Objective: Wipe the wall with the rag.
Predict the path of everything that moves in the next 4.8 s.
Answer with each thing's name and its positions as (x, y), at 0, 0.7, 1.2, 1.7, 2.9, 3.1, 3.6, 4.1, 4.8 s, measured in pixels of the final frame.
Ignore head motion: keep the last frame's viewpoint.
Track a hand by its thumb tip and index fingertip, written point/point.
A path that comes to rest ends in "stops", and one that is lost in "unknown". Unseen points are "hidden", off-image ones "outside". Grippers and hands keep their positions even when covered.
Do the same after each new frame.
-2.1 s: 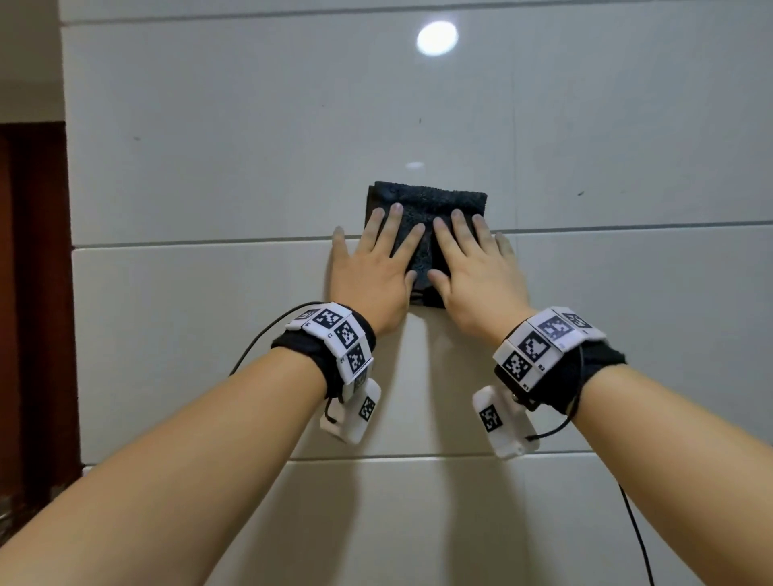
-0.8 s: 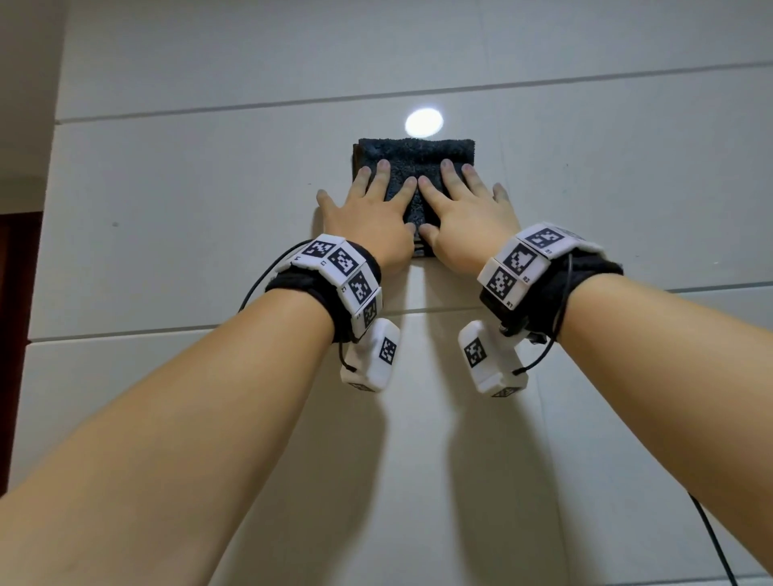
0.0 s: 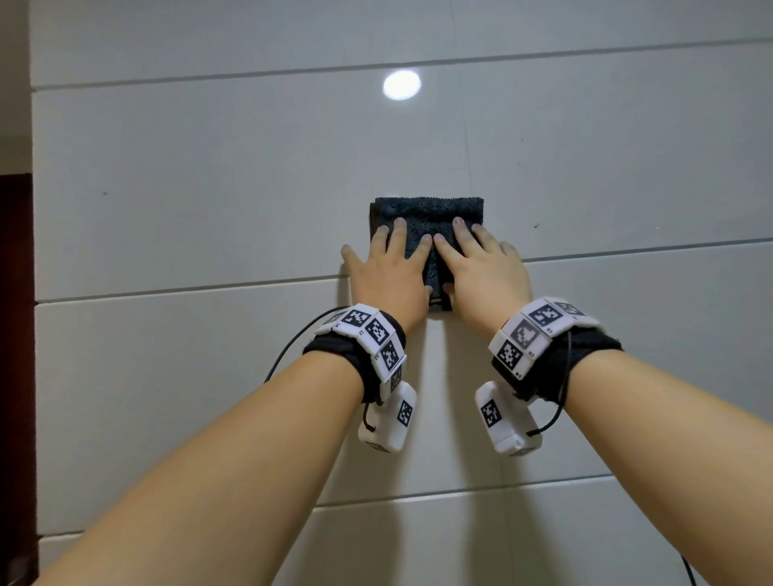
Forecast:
dark gray folded rag: (426, 251) (426, 229) (422, 171) (419, 129) (420, 127) (415, 107) (398, 131) (320, 152) (118, 193)
left hand: (430, 284)/(425, 231) (427, 256)/(424, 207) (424, 193)/(421, 145) (420, 151)/(417, 102) (412, 137)/(416, 96) (406, 117)/(412, 76) (388, 143)/(392, 101) (308, 167)/(307, 124) (96, 213)/(92, 168)
right hand: (444, 280)/(439, 229) (430, 264)/(432, 209) (436, 190)/(427, 145) (432, 141)/(424, 97) (424, 143)/(424, 97) (417, 120)/(419, 75) (410, 147)/(399, 100) (330, 166)/(318, 120) (132, 206)/(117, 160)

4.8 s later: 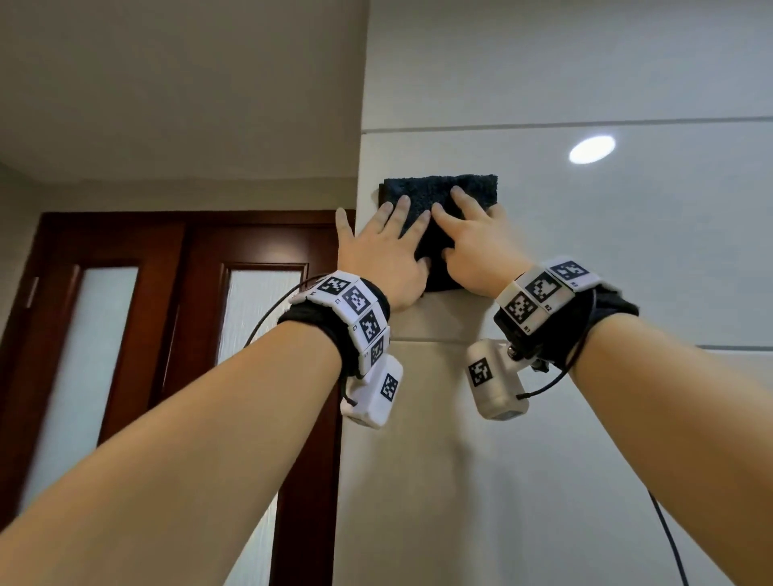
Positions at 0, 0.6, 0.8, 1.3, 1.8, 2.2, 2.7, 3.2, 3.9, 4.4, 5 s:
dark gray folded rag: (438, 232) (409, 293) (416, 302) (411, 250) (406, 227) (411, 278) (418, 296) (549, 292) outside outside (565, 293)
left hand: (427, 250)/(426, 205) (398, 315)/(398, 265) (409, 324)/(405, 273) (402, 267)/(400, 220) (397, 244)/(397, 199) (391, 310)/(402, 251) (407, 333)/(410, 269) (544, 333)/(543, 265) outside outside (556, 335)/(551, 265)
right hand: (443, 246)/(434, 199) (417, 311)/(411, 260) (425, 320)/(420, 270) (420, 261)/(413, 216) (415, 243)/(408, 195) (414, 307)/(410, 249) (428, 331)/(424, 267) (563, 335)/(558, 262) outside outside (565, 335)/(563, 263)

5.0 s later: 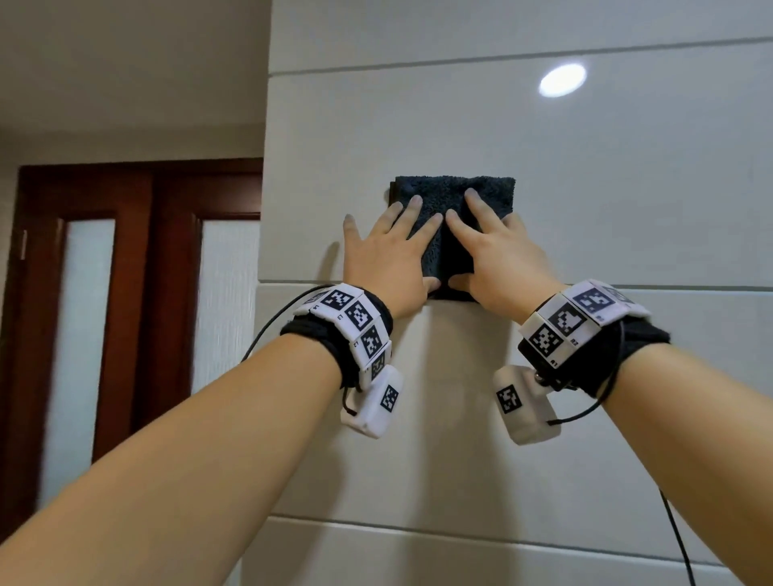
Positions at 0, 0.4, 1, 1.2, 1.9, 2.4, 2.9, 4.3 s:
dark gray folded rag: (451, 237) (342, 236) (307, 215) (305, 192) (314, 116) (442, 127) (626, 133) (599, 223)
left hand: (440, 277)/(438, 210) (330, 275)/(325, 210) (300, 249)/(294, 184) (299, 225)/(295, 161) (316, 148)/(311, 86) (441, 161)/(443, 94) (619, 170)/(630, 100) (579, 250)/(586, 195)
right hand: (450, 276)/(450, 207) (339, 275)/(339, 207) (310, 247)/(306, 182) (309, 222)/(305, 161) (318, 140)/(315, 92) (447, 153)/(446, 100) (635, 161)/(636, 107) (610, 246)/(595, 200)

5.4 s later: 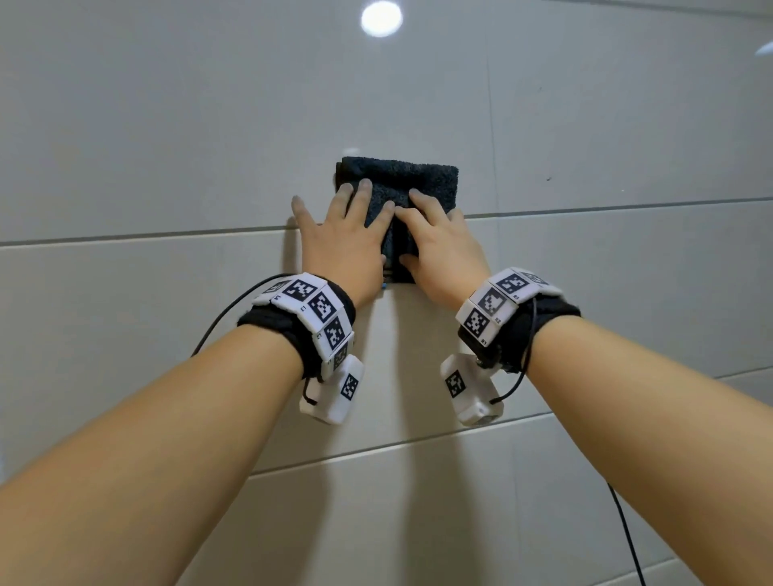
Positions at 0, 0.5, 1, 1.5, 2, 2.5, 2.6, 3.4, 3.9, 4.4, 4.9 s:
dark gray folded rag: (396, 220) (452, 247) (528, 250) (549, 249) (524, 246) (542, 244) (557, 243) (710, 232) (771, 226) (760, 229) (674, 237)
left hand: (383, 252)/(388, 196) (440, 277)/(444, 226) (516, 279)/(521, 230) (537, 274)/(538, 227) (526, 262)/(509, 242) (545, 266)/(525, 247) (556, 269)/(539, 246) (712, 259)/(701, 222) outside/(769, 214) (754, 247)/(750, 217) (661, 258)/(659, 231)
right hand: (408, 255)/(397, 208) (462, 282)/(452, 239) (542, 281)/(532, 237) (552, 271)/(549, 231) (534, 263)/(522, 223) (552, 257)/(543, 217) (568, 256)/(557, 216) (724, 244)/(711, 204) outside/(770, 203) (768, 242)/(756, 203) (680, 249)/(667, 207)

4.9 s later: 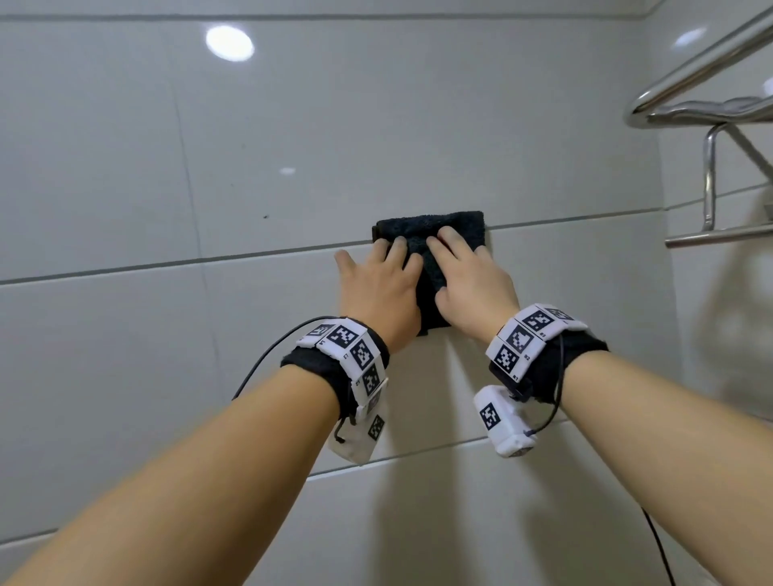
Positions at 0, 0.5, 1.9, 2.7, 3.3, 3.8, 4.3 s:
dark gray folded rag: (430, 272) (292, 285) (246, 150) (254, 223) (247, 190) (246, 165) (284, 214)
left hand: (401, 300)/(408, 266) (273, 319)/(270, 271) (231, 165)/(224, 116) (238, 247)/(231, 195) (226, 204)/(223, 152) (228, 180)/(225, 127) (265, 233)/(267, 180)
right hand: (447, 285)/(432, 237) (296, 303)/(282, 248) (245, 164)/(235, 108) (252, 246)/(241, 187) (242, 207)/(235, 145) (242, 187)/(237, 126) (280, 238)/(278, 178)

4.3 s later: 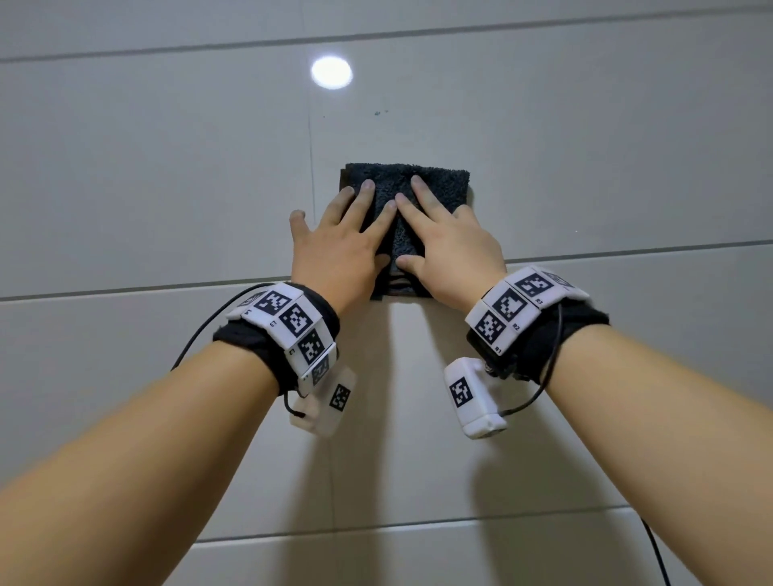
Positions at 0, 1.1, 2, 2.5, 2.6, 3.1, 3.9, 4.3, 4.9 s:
dark gray folded rag: (403, 231) (515, 211) (368, 191) (369, 151) (385, 146) (402, 175) (381, 197) (360, 126) (453, 114)
left hand: (382, 249)/(389, 195) (493, 226)/(500, 174) (348, 211)/(345, 155) (353, 166)/(351, 113) (370, 161)/(370, 107) (383, 193)/(386, 138) (368, 210)/(360, 157) (351, 138)/(343, 87) (446, 121)/(445, 72)
right hand: (397, 255)/(400, 193) (503, 233)/(509, 174) (359, 208)/(355, 148) (364, 164)/(363, 106) (381, 159)/(381, 103) (394, 194)/(394, 136) (373, 203)/(370, 153) (360, 128)/(353, 81) (456, 115)/(454, 69)

